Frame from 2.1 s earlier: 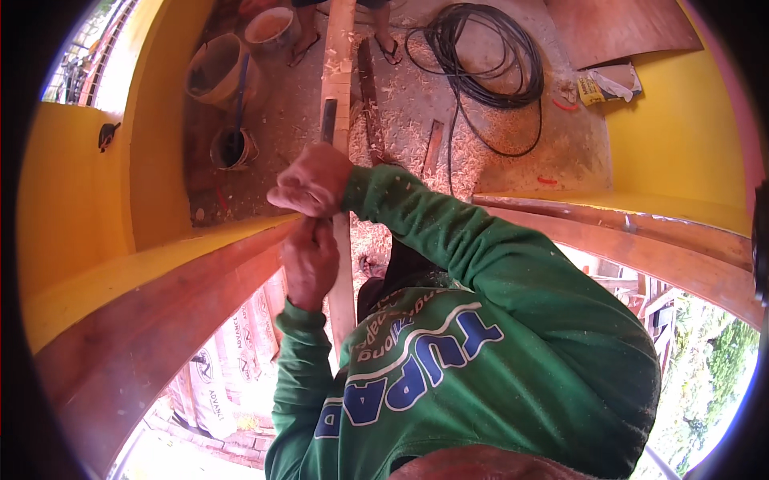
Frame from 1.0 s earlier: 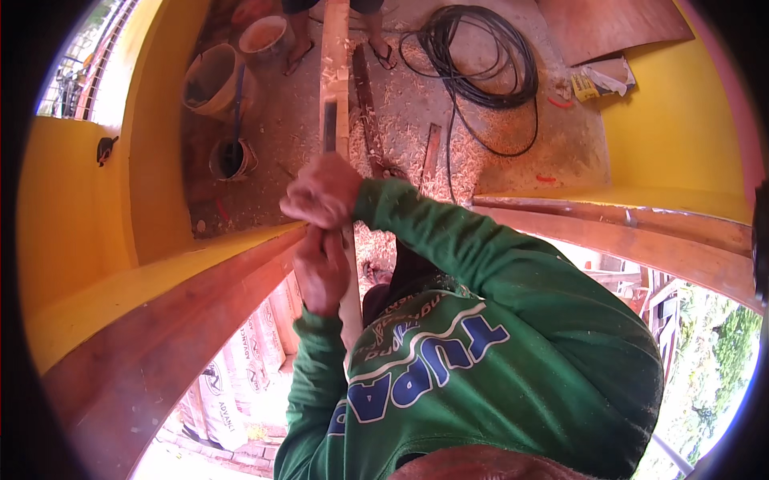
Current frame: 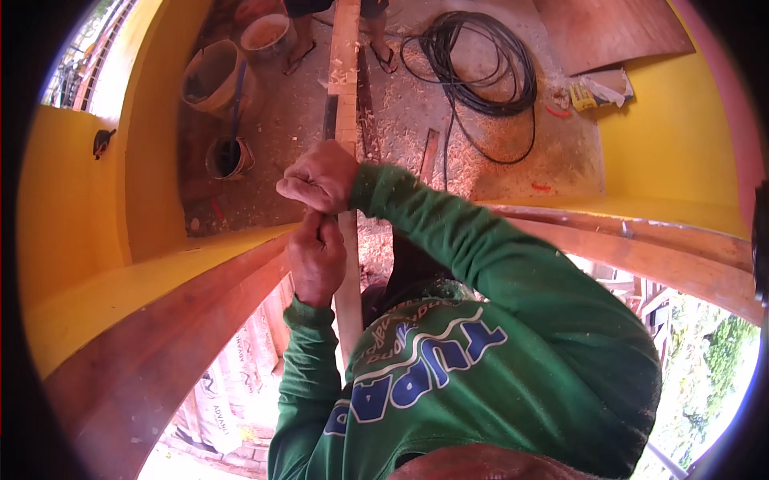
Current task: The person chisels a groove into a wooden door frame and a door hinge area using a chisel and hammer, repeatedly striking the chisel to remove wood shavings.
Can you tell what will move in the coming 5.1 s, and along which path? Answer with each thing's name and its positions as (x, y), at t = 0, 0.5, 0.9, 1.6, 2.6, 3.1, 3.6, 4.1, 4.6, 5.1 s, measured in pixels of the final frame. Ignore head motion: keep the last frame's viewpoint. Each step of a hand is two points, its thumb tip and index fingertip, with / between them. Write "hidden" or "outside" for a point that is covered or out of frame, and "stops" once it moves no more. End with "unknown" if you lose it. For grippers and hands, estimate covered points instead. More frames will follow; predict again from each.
chisel with black and yellow handle: (326, 168) (326, 170) (328, 161) (324, 162) (309, 295) (302, 421) (287, 362) (277, 294) (330, 333) (160, 404)
left hand: (328, 225)/(335, 222) (327, 211)/(333, 211) (333, 216)/(336, 214) (317, 224)/(313, 200) (337, 364)/(312, 322) (327, 405)/(323, 411) (285, 379)/(299, 385) (316, 319)/(320, 324) (354, 360)/(338, 356) (175, 407)/(161, 409)
right hand: (285, 199)/(310, 199) (282, 188)/(307, 191) (284, 195)/(313, 194) (290, 176)/(308, 176) (367, 142)/(365, 102) (339, 115)/(338, 71) (439, 176)/(445, 150) (672, 165)/(686, 171) (398, 284)/(379, 261) (360, 308)/(338, 295)

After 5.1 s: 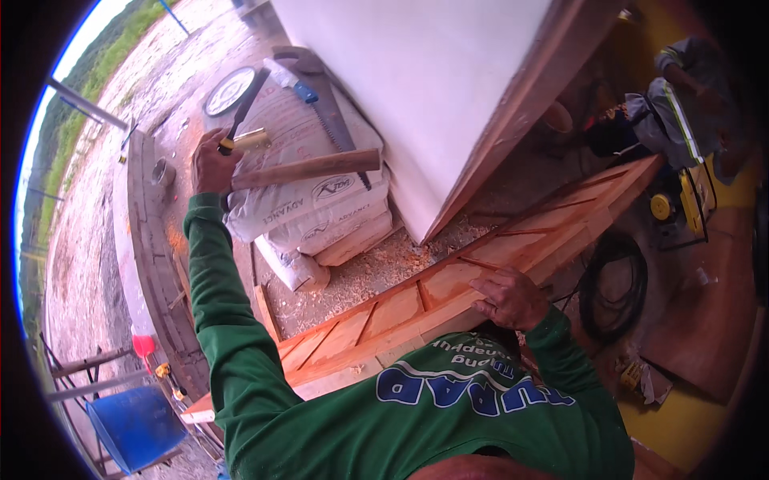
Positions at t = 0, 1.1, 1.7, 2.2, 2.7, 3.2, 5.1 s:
chisel with black and yellow handle: (233, 130) (416, 247) (548, 207) (571, 183) (568, 188) (567, 193) (540, 220)
brass door hinge: (251, 140) (472, 283) (569, 260) (578, 223) stops
left hand: (236, 150)/(226, 131) (425, 273)/(424, 269) (550, 233)/(546, 229) (569, 204)/(565, 198) (570, 210)/(563, 206) (571, 213)/(560, 212) (555, 247)/(544, 237)
right hand: (476, 302)/(476, 280) (437, 295)/(432, 279) (569, 256)/(560, 245) (578, 218)/(580, 216) (587, 223)/(597, 233) (577, 218)/(578, 221) (574, 218)/(611, 223)

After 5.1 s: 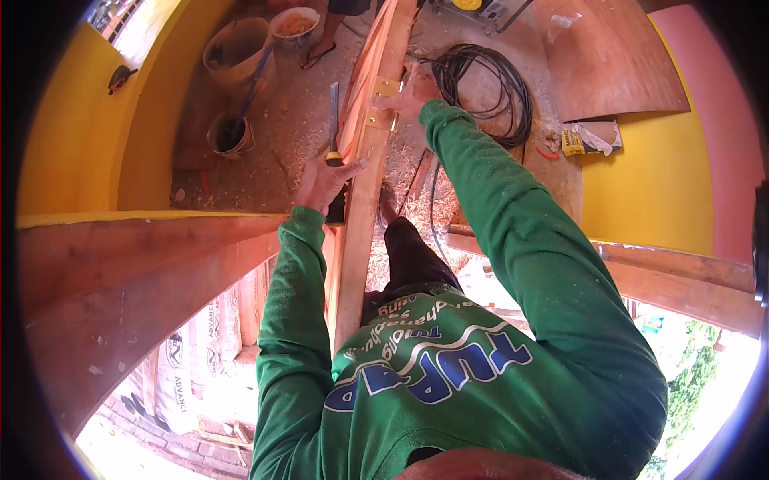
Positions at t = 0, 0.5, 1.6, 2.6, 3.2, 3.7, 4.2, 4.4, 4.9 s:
chisel with black and yellow handle: (334, 150) (326, 154) (143, 409) (101, 427) (324, 187) (329, 186) (342, 175) (348, 159) (351, 159)
brass door hinge: (384, 104) (381, 106) (148, 414) (130, 382) (130, 382) (130, 382) hidden hidden hidden
left hand: (370, 160)/(357, 155) (357, 167)/(338, 174) (155, 393)/(152, 394) (108, 402)/(118, 406) (324, 236)/(315, 226) (321, 231)/(329, 228) (330, 226)/(336, 231) (334, 219)/(338, 224) (340, 214)/(346, 220)
right hand: (373, 102)/(420, 65) (374, 106)/(401, 90) (301, 295)/(299, 282) (378, 140)/(381, 99) (294, 234)/(301, 217) (289, 207)/(302, 205) (304, 202)/(328, 201) (309, 188)/(330, 190) (311, 174)/(339, 180)

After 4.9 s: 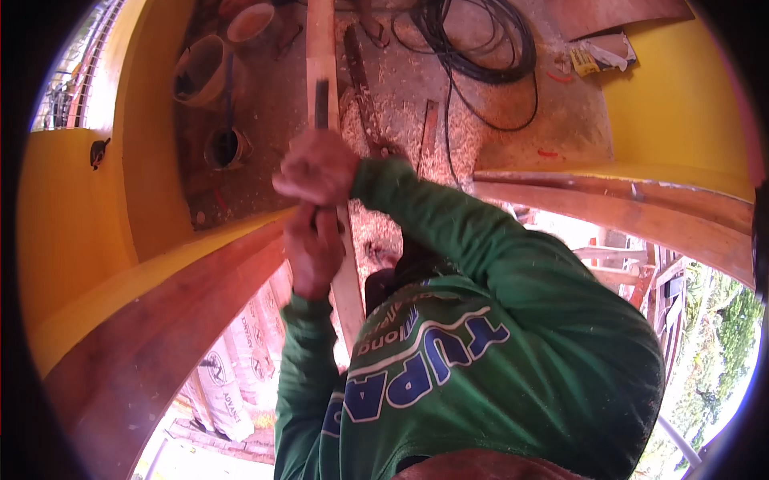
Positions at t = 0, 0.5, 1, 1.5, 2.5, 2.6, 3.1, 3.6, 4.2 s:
chisel with black and yellow handle: (321, 154) (323, 167) (330, 180) (325, 169) (325, 153) (322, 135) (319, 145) (316, 187) (317, 196)
left hand: (328, 212)/(338, 214) (331, 217)/(342, 219) (336, 228)/(345, 228) (329, 209)/(339, 213) (331, 192)/(337, 182) (331, 186)/(339, 177) (324, 195)/(333, 191) (320, 236)/(333, 240) (325, 257)/(340, 263)
right hand: (282, 186)/(314, 180) (285, 192)/(316, 188) (289, 196)/(322, 191) (284, 186)/(313, 184) (282, 172)/(314, 167) (281, 169)/(313, 165) (274, 168)/(305, 164) (271, 214)/(304, 209) (278, 237)/(310, 225)

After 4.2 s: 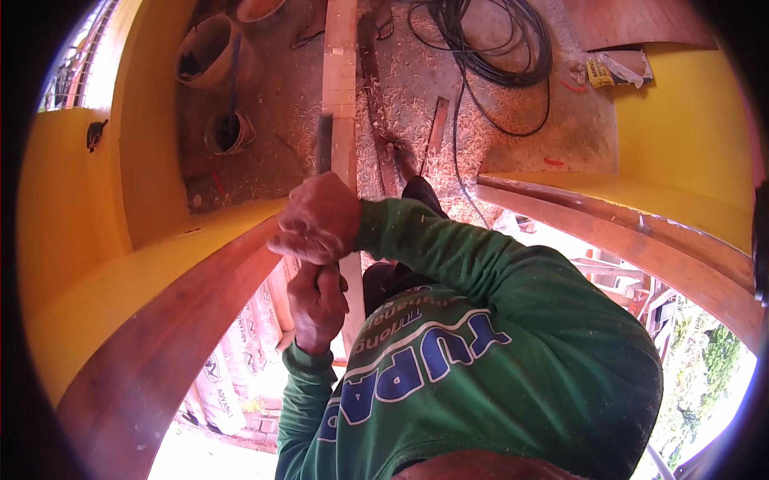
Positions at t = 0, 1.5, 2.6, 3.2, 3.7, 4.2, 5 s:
chisel with black and yellow handle: (322, 198) (325, 164) (282, 232) (391, 133) (464, 113) (341, 345) (385, 426)
brass door hinge: hidden hidden hidden hidden hidden (184, 434) (176, 381)
left hand: (327, 263)/(342, 269) (327, 222)/(339, 220) (304, 280)/(293, 257) (401, 215)/(390, 178) (351, 83)/(336, 101) (364, 331)/(316, 311) (375, 415)/(380, 410)
right hand: (279, 241)/(314, 229) (279, 205)/(319, 196) (353, 165)/(334, 134) (406, 150)/(392, 140) (464, 119)/(458, 116) (337, 365)/(316, 350) (184, 368)/(148, 356)

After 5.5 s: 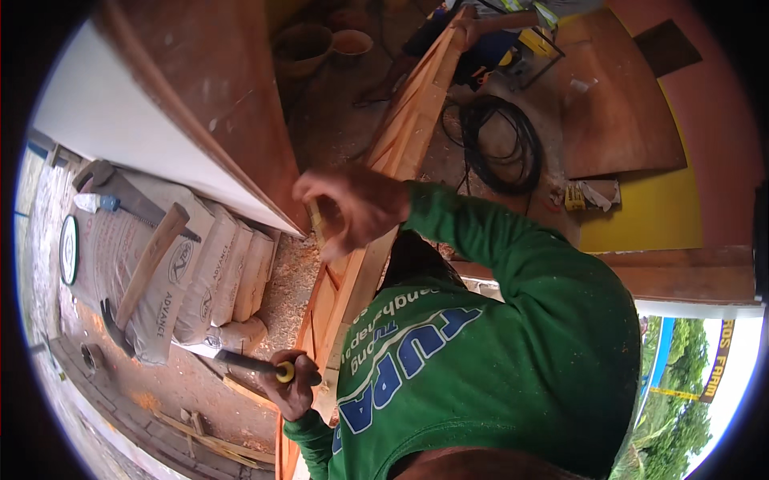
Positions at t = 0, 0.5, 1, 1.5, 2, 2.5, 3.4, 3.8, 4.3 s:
chisel with black and yellow handle: (267, 367) (365, 144) (403, 103) (406, 107) (398, 114) (397, 110) (397, 116) (396, 106) (400, 103)
brass door hinge: (320, 220) (432, 118) (435, 114) stops
left hand: (301, 353)/(305, 355) (384, 153)/(372, 152) (417, 117)/(403, 120) (420, 119)/(406, 124) (415, 128)/(407, 132) (414, 119)/(405, 123) (418, 120)/(405, 132) (417, 119)/(404, 125) (419, 114)/(401, 122)
right hand: (330, 251)/(309, 192) (428, 145)/(436, 107) (423, 142)/(448, 101) (422, 125)/(423, 130) (421, 130)/(424, 135) (418, 127)/(420, 133) (429, 121)/(427, 127) (423, 132)/(425, 127) (418, 132)/(430, 116)

